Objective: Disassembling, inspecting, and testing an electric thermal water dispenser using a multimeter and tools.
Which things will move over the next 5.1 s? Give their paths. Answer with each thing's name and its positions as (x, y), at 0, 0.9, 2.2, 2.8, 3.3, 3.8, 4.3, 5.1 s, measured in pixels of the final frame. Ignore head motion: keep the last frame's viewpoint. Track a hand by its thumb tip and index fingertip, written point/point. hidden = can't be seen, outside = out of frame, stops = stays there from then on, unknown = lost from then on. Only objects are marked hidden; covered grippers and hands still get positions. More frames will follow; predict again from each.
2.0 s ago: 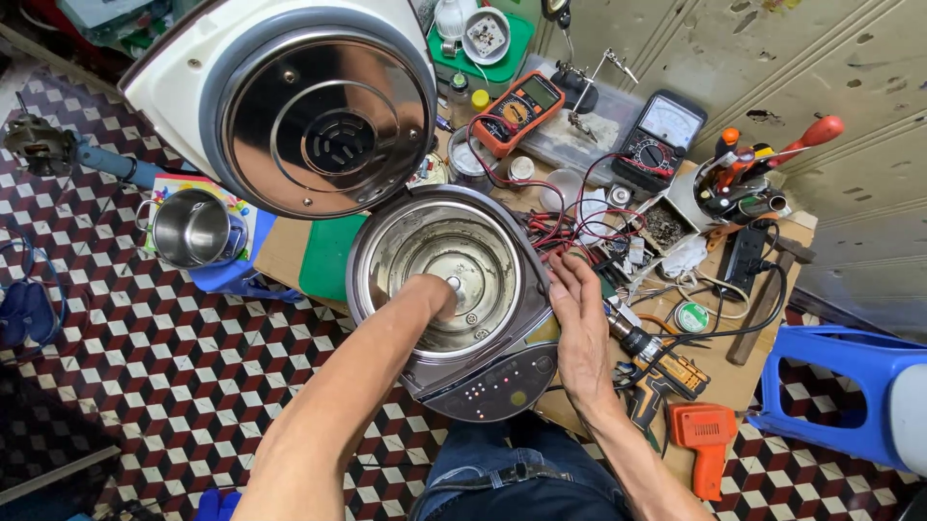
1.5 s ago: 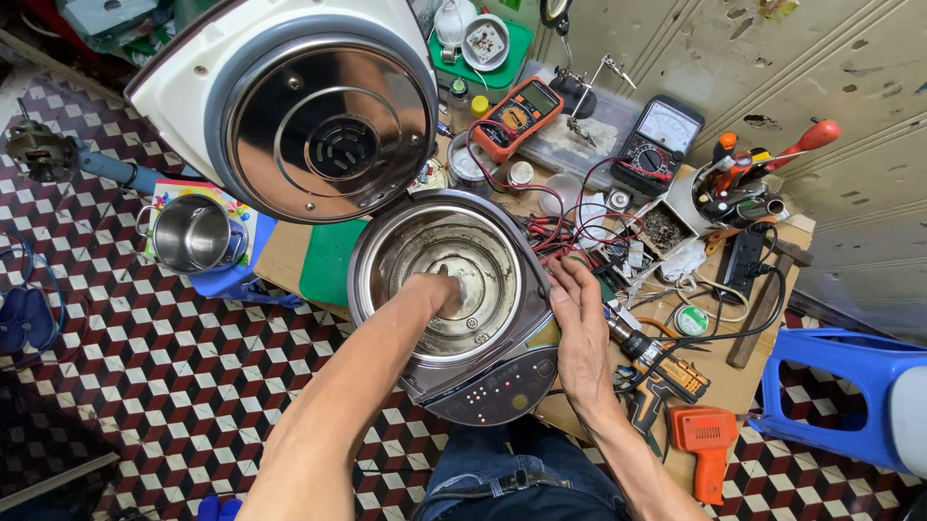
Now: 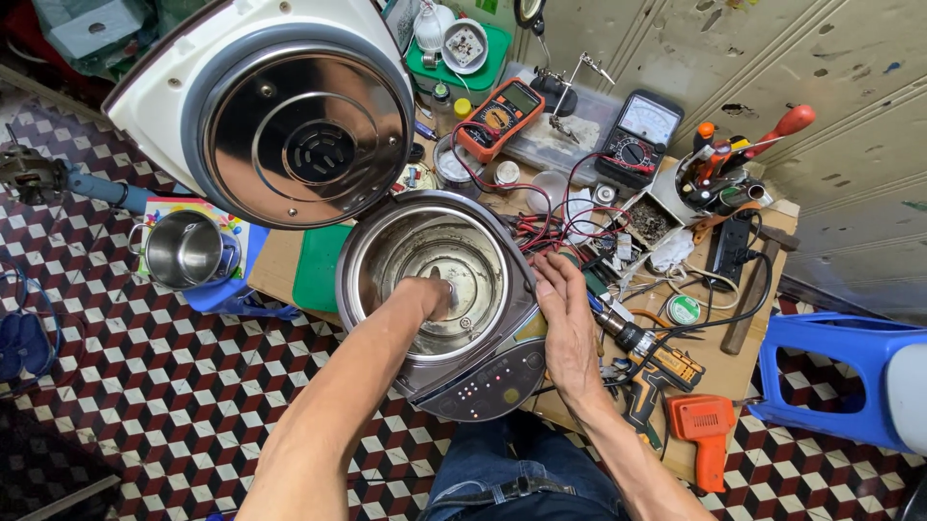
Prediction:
left hand: (432, 314)/(439, 299) (437, 296)/(439, 287) (358, 355)/(332, 327) (343, 339)/(320, 308) (341, 340)/(318, 307) (341, 334)/(319, 304) (342, 336)/(322, 305) (341, 344)/(325, 310)
right hand: (546, 284)/(551, 254) (544, 279)/(544, 250) (466, 481)/(459, 439) (452, 486)/(446, 451) (447, 474)/(449, 461) (442, 499)/(442, 464) (490, 499)/(491, 461) (542, 335)/(544, 284)

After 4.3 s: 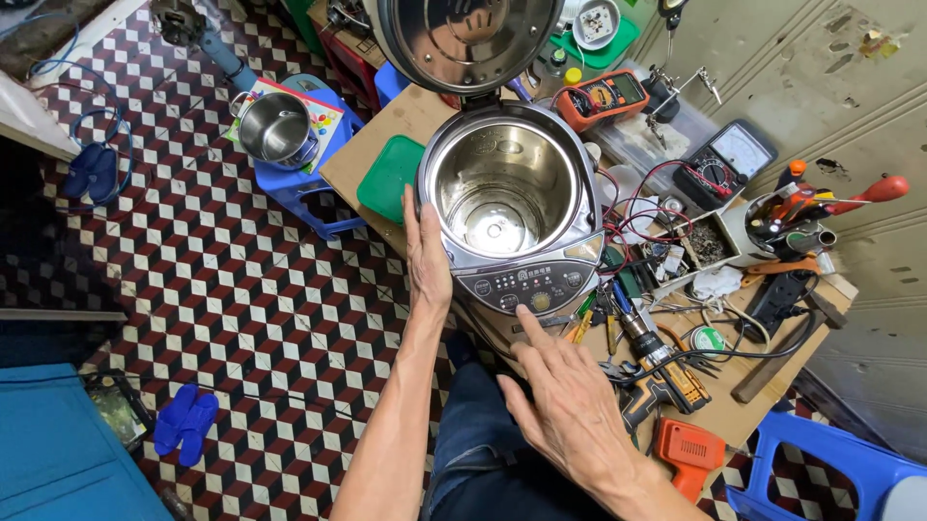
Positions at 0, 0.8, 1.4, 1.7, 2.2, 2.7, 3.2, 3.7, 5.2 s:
right hand: (506, 383)/(520, 350) (602, 269)/(619, 229) (602, 258)/(605, 227) (600, 259)/(602, 230) stops

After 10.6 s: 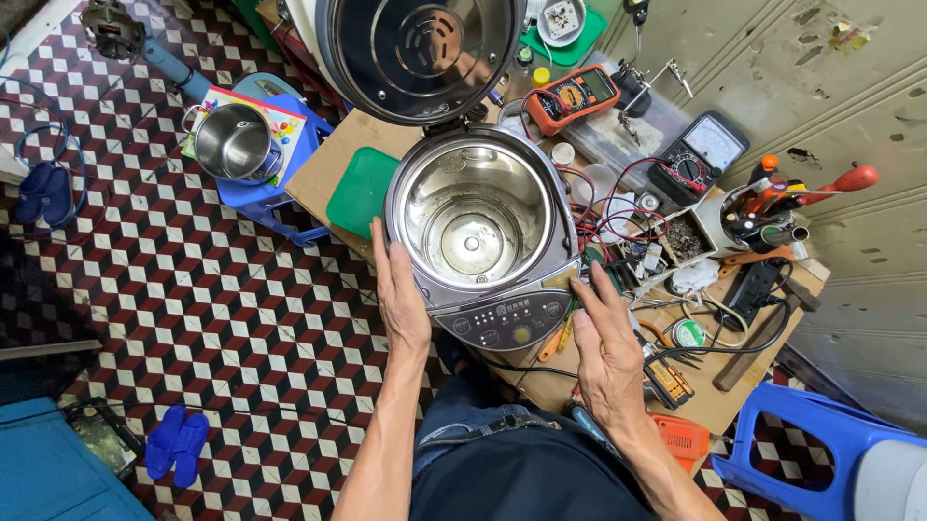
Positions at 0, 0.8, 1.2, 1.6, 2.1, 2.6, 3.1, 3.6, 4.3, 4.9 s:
right hand: (578, 317)/(576, 282) (561, 311)/(572, 273) (570, 305)/(573, 272) (573, 304)/(575, 273) (574, 304)/(578, 272) (575, 303)/(579, 272) (562, 308)/(574, 267) (560, 318)/(581, 270) (561, 365)/(554, 344) (560, 368)/(551, 347)

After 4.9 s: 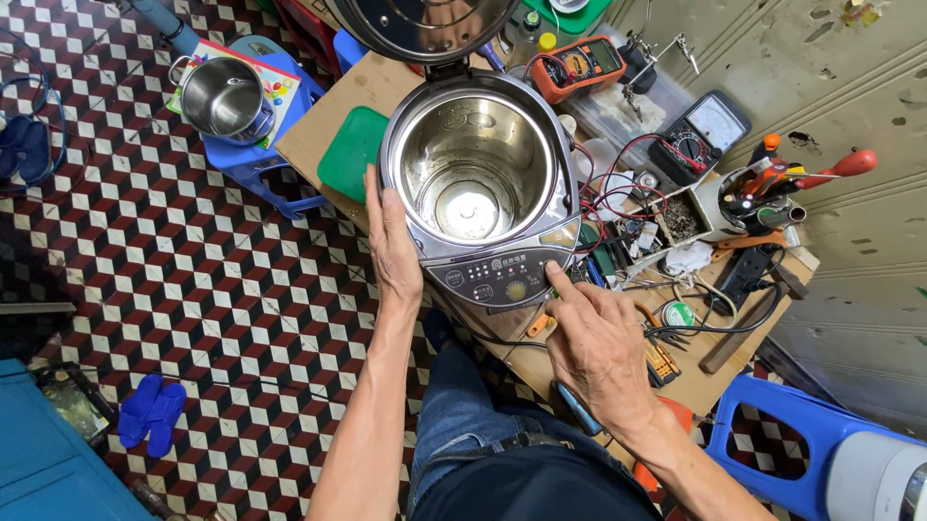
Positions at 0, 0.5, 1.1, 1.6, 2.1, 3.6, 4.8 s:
electric thermal water dispenser with hinged lid: (477, 184) (479, 188) (486, 193) (476, 204) (480, 196) (464, 191) (464, 191)
small stainless steel pot: (225, 98) (225, 98) (225, 98) (225, 98) (225, 98) (225, 98) (223, 193)
left hand: (386, 195)/(372, 167) (386, 193)/(372, 167) (283, 68)/(275, 38) outside (427, 181)/(385, 129) (265, 223)/(293, 232) (239, 226)/(250, 228)
right hand: (560, 330)/(553, 307) (563, 327)/(561, 304) (627, 306)/(631, 276) (654, 267)/(659, 240) (646, 166)/(644, 126) (427, 354)/(429, 324) (332, 361)/(351, 329)

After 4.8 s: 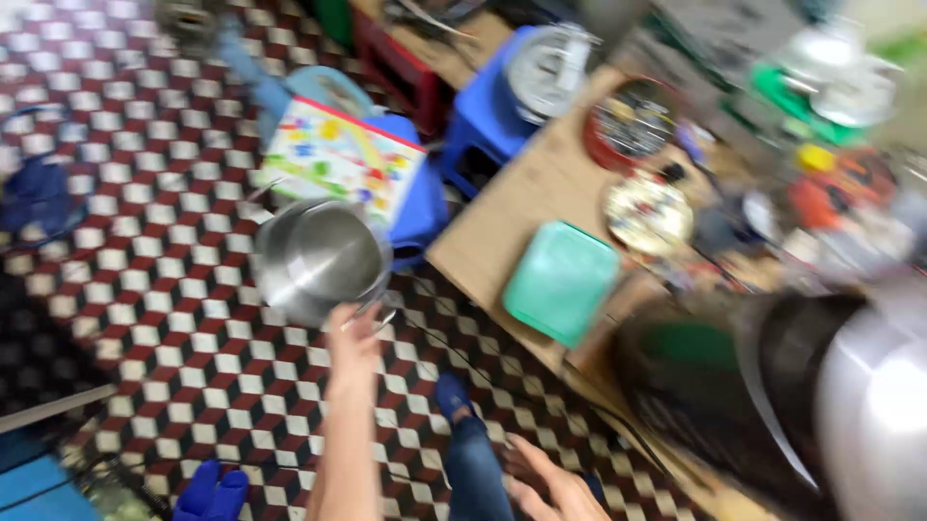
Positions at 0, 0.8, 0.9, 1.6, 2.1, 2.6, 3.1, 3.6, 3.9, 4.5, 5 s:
small stainless steel pot: (322, 263) (604, 487) (652, 478) (727, 455) (742, 472) (767, 492) (760, 479) stops
left hand: (352, 305)/(359, 303) outside outside outside/(666, 504) outside outside outside outside outside/(743, 510) outside/(750, 514) outside/(743, 510)
right hand: (519, 481)/(520, 433) outside/(760, 493) outside/(819, 467) (808, 480)/(787, 464) (828, 493)/(797, 470) outside/(903, 353) (909, 428)/(874, 345) (899, 420)/(865, 339) (889, 412)/(855, 338) stops

